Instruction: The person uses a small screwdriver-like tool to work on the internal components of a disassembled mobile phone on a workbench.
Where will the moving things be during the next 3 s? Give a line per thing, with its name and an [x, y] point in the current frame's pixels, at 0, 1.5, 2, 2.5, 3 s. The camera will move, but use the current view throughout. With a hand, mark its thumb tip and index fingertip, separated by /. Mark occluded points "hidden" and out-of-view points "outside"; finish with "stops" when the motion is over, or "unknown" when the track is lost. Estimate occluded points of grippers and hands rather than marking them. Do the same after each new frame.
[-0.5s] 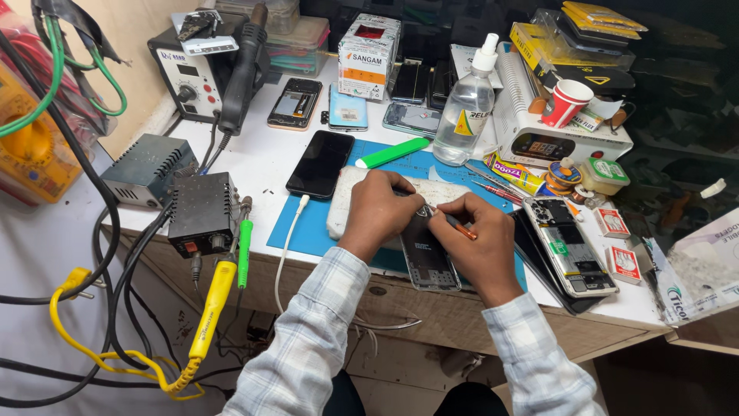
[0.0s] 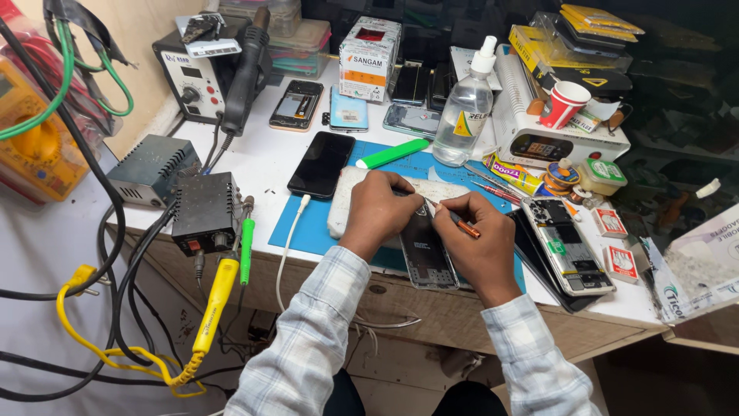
small orange-handled precision tool: [458, 223] [455, 230] [453, 229] [453, 227] [476, 219]
right hand: [437, 208]/[443, 207] [433, 217]/[441, 217] [434, 215]/[440, 216] [435, 213]/[443, 216] [451, 199]/[456, 186]

